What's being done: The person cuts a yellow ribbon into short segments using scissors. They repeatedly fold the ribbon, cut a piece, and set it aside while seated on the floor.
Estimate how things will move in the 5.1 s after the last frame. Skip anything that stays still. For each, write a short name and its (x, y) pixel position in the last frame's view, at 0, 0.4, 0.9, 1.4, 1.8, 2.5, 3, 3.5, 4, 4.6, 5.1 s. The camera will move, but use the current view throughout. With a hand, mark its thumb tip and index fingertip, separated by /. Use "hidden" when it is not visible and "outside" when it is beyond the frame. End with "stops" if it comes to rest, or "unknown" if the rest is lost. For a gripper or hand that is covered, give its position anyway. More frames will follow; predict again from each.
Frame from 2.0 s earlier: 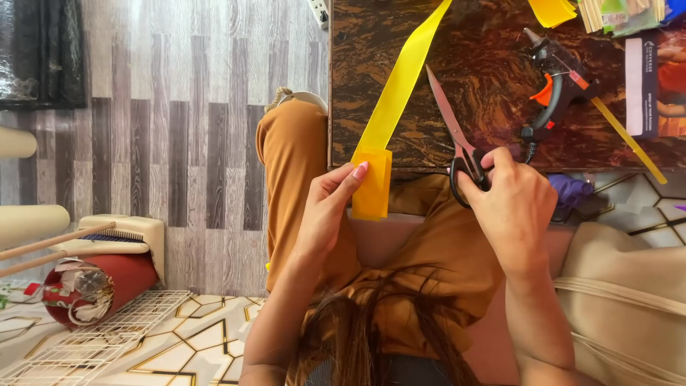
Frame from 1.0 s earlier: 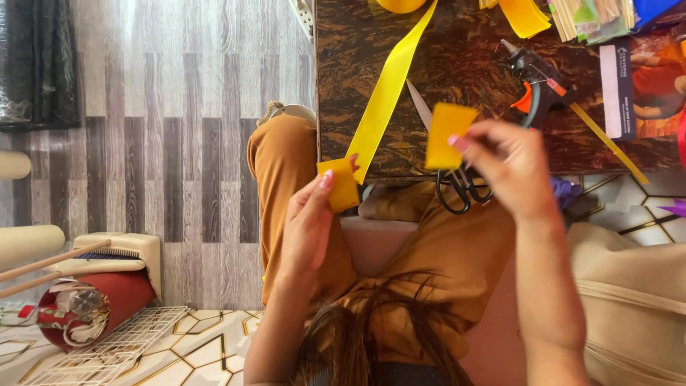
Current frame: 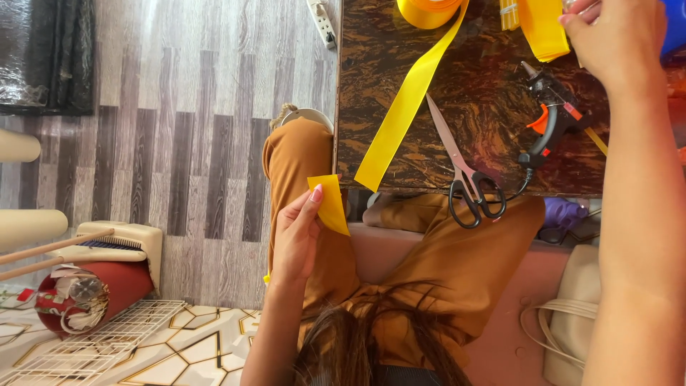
long yellow ribbon on a roll: (404, 107) (404, 107) (404, 107) (398, 108) (377, 108) (419, 125) (416, 129) stops
short yellow ribbon piece(s), held as one stack: (329, 204) (373, 199) (394, 194) (411, 212) (408, 209) (399, 205) (395, 208) (393, 209) stops
left hand: (317, 192)/(335, 180) (367, 186)/(381, 184) (387, 183)/(395, 181) (379, 164)/(354, 144) (337, 166)/(324, 155) (379, 210)/(388, 208) (386, 217)/(388, 210) (385, 218)/(387, 207) stops
right hand: (566, 17)/(576, 20) (394, 206)/(389, 188) (404, 198)/(404, 197) (420, 209)/(419, 208) (417, 214)/(417, 214) (403, 202)/(403, 204) (401, 208)/(402, 208) (399, 213)/(404, 211) (398, 216)/(403, 213) (407, 212)/(409, 208) (403, 201)/(402, 206)

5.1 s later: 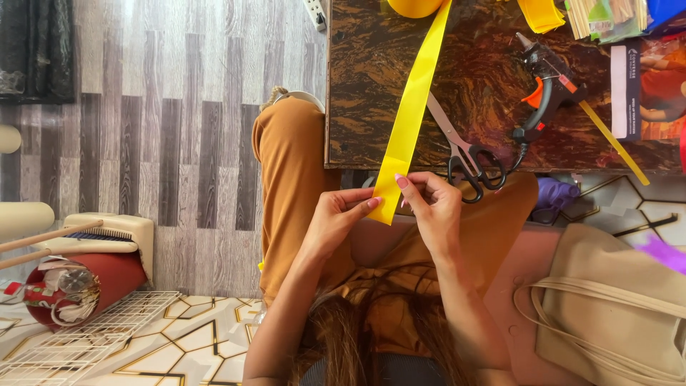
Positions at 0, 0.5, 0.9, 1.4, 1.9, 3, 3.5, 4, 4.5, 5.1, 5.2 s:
black-handled scissors: (459, 147) (459, 147) (459, 147) (462, 148) (469, 174) (439, 200) (429, 194) stops
short yellow ribbon piece(s), held as one stack: (388, 191) (388, 190) (387, 189) (378, 198) (372, 197) (359, 206) stops
left hand: (378, 200)/(380, 187) (385, 184)/(388, 181) (390, 181)/(389, 186) (383, 186)/(379, 189) (376, 188)/(373, 193) (367, 190)/(363, 207) stops
right hand: (399, 177)/(397, 183) (394, 176)/(394, 183) (407, 180)/(406, 178) (472, 190)/(486, 168) (474, 214)/(488, 191) (447, 218)/(467, 228) (434, 212)/(469, 206) (435, 214)/(470, 209) stops

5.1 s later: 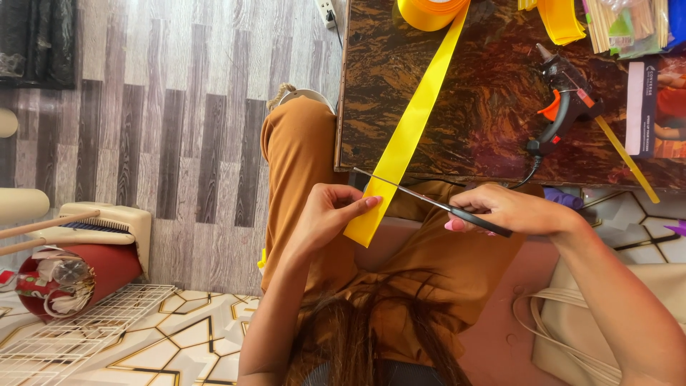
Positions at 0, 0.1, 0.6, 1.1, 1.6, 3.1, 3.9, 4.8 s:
black-handled scissors: (442, 206) (442, 206) (445, 208) (445, 209) (435, 207) (427, 204) (489, 157) (480, 139)
short yellow ribbon piece(s), held as one stack: (369, 213) (369, 213) (369, 213) (369, 213) (369, 214) (369, 215) (371, 214) (413, 206)
left hand: (378, 198)/(371, 216) (378, 198)/(373, 215) (378, 198)/(371, 215) (379, 198)/(370, 217) (375, 201)/(373, 207) (374, 203)/(372, 207) (375, 201)/(369, 217) (414, 204)/(409, 202)
right hand: (446, 224)/(478, 223) (446, 225)/(478, 224) (453, 223)/(469, 238) (454, 226)/(478, 237) (440, 222)/(461, 228) (432, 221)/(451, 227) (484, 183)/(507, 185) (414, 215)/(418, 213)

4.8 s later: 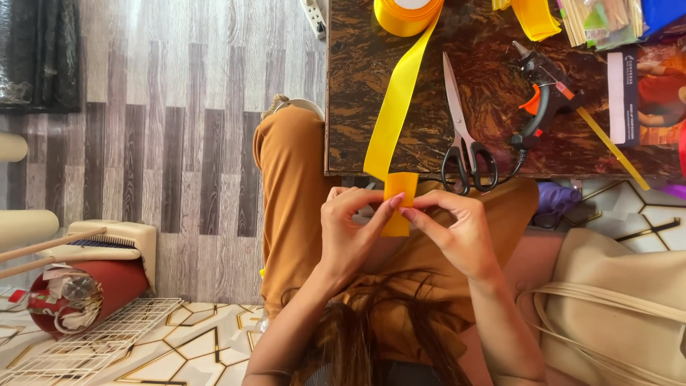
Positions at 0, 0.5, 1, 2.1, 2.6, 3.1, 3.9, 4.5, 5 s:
long yellow ribbon on a roll: (396, 102) (401, 105) (405, 119) (404, 120) (405, 120) (409, 122) (410, 126) (411, 127) (400, 130)
short yellow ribbon piece(s), held as one stack: (399, 204) (426, 199) (400, 188) (393, 188) (393, 187) (397, 193) (402, 201) (401, 206) (382, 208)
left hand: (399, 201)/(395, 200) (380, 174)/(381, 184) (384, 211)/(387, 216) (384, 200)/(387, 197) (385, 200)/(387, 198) (389, 205)/(391, 202) (393, 210)/(398, 207) (401, 184)/(406, 183) (383, 189)/(385, 188)
right hand: (401, 212)/(404, 210) (425, 208)/(428, 207) (399, 196)/(401, 196) (394, 194)/(397, 194) (395, 191)/(401, 184) (408, 182)/(402, 187) (406, 184)/(403, 193) (408, 190)/(405, 198) (458, 184)/(483, 169)

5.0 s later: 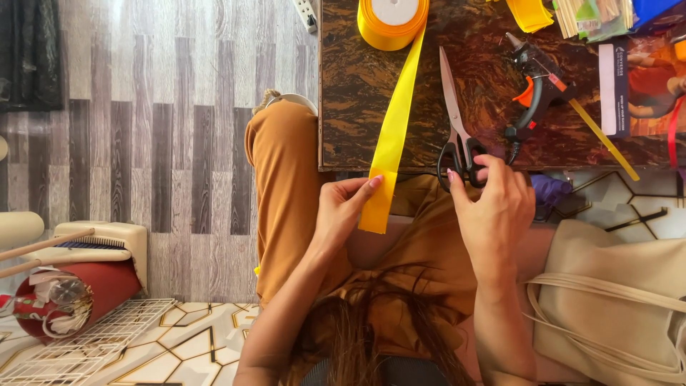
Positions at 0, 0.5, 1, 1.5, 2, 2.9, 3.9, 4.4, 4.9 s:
black-handled scissors: (458, 131) (432, 198) (422, 220) (408, 203) (405, 204) (407, 205) (398, 200) (392, 201) (393, 194)
long yellow ribbon on a roll: (394, 123) (379, 124) (372, 127) (369, 130) (369, 130) (369, 130) (370, 131) (369, 131) (374, 114)
short yellow ribbon piece(s), held as one stack: (377, 203) (350, 203) (339, 207) stops
left hand: (379, 183)/(381, 183) (354, 182)/(357, 182) (345, 186)/(348, 189) stops
right hand: (453, 177)/(478, 162) (435, 250)/(436, 226) (430, 250)/(445, 250) (413, 221)/(441, 220) (410, 223)/(439, 222) (413, 227)/(440, 231) (401, 223)/(428, 226) (397, 224)/(423, 228) (400, 219)/(423, 224)

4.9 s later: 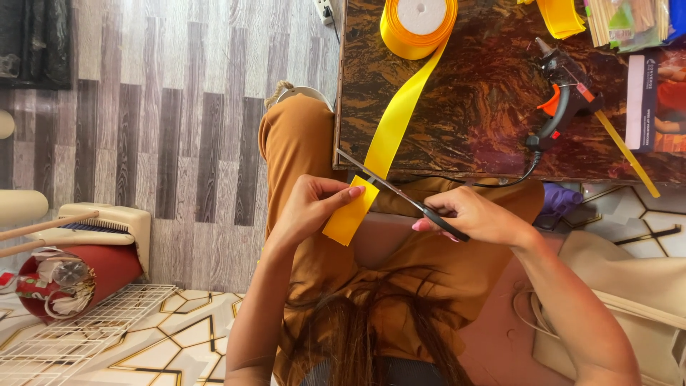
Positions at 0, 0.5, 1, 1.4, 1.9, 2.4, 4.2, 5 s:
black-handled scissors: (408, 198) (489, 169) (473, 142) stops
long yellow ribbon on a roll: (394, 120) (394, 120) (394, 120) (394, 120) (419, 109) (459, 118) (430, 120) (429, 113)
short yellow ribbon piece(s), held as one stack: (349, 212) (361, 208) (395, 209) (411, 205) (438, 204) (469, 206) outside (409, 202)
left hand: (357, 191)/(362, 194) (364, 185)/(371, 192) (399, 187)/(401, 180) (408, 190)/(411, 181) (392, 125)/(361, 126) (447, 171)/(429, 168) (426, 215)/(421, 213) (393, 211)/(404, 210)
right hand: (414, 224)/(437, 230) (486, 193)/(509, 192) (457, 175)/(473, 174) (415, 211)/(414, 209) (443, 212)/(445, 214) (474, 211)/(477, 214) outside (412, 208)/(414, 206)

